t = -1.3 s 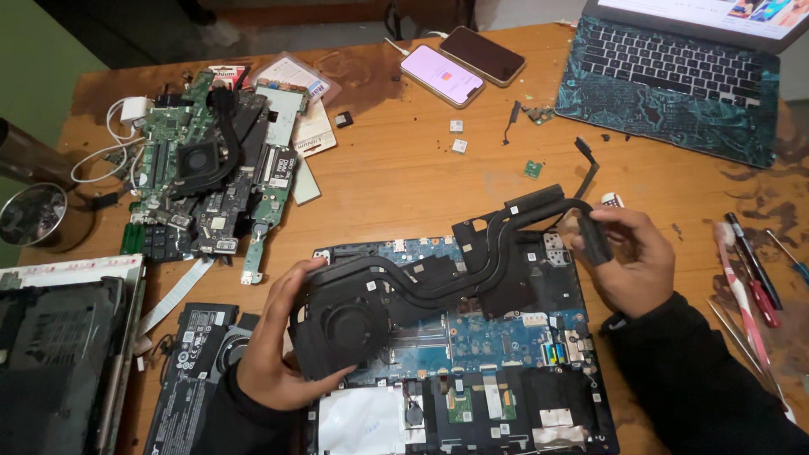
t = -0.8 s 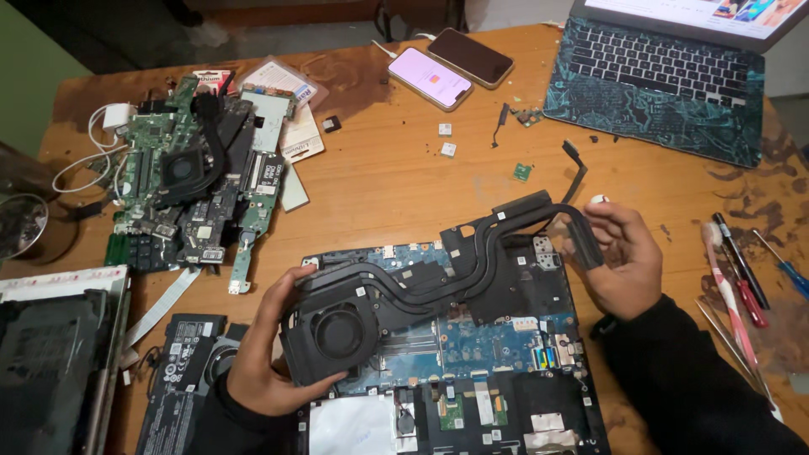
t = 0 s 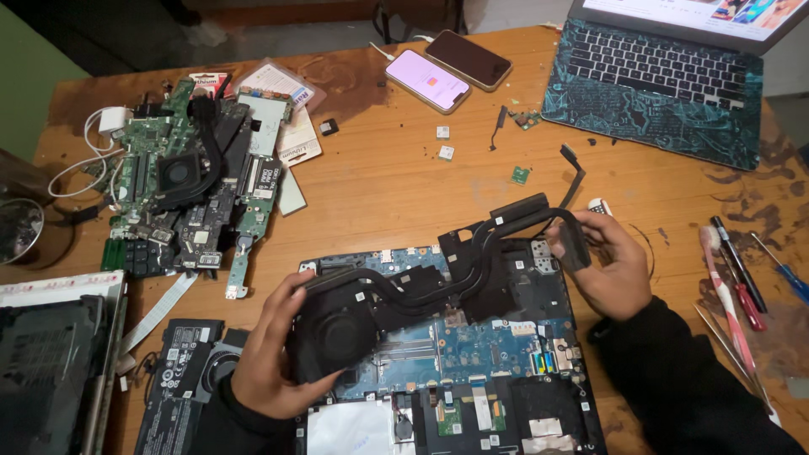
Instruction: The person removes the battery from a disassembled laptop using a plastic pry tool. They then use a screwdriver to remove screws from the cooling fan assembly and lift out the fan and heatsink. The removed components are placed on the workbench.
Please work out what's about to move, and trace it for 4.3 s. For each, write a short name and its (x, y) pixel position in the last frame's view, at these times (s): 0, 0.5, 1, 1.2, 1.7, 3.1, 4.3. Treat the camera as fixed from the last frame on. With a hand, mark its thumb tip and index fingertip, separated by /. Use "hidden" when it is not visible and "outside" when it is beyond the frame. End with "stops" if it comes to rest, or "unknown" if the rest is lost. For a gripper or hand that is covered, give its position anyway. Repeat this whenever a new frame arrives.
left hand: (341, 371)/(303, 286) (349, 374)/(312, 291) (353, 375)/(316, 292) (351, 373)/(316, 290) (339, 364)/(299, 280) (336, 372)/(296, 276) (306, 345)/(316, 284)
right hand: (555, 250)/(563, 218) (556, 249)/(563, 218) (555, 248)/(561, 218) (554, 249)/(559, 219) (557, 252)/(566, 218) (565, 254)/(582, 218) (561, 255)/(573, 244)

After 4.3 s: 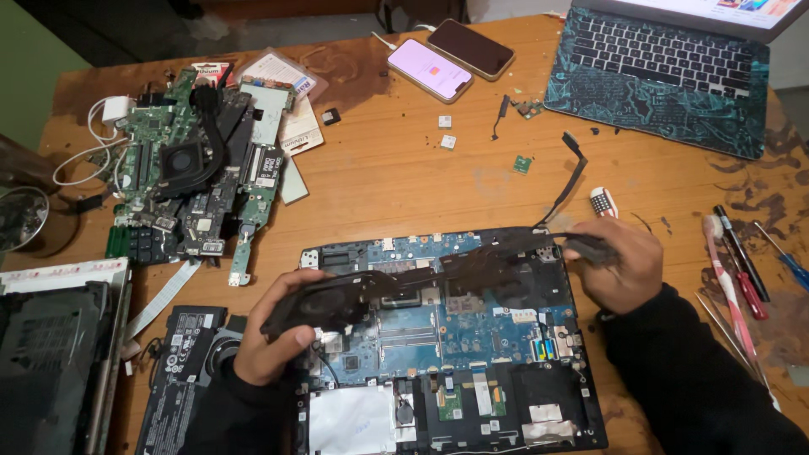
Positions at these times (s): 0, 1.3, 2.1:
laptop cooling fan and heatsink assembly: (436, 274) (417, 259) (405, 185)
left hand: (308, 333)/(318, 274) (292, 288)/(278, 245) (301, 193)/(300, 177)
right hand: (563, 244)/(574, 234) (547, 239)/(541, 259) (522, 167)/(528, 177)

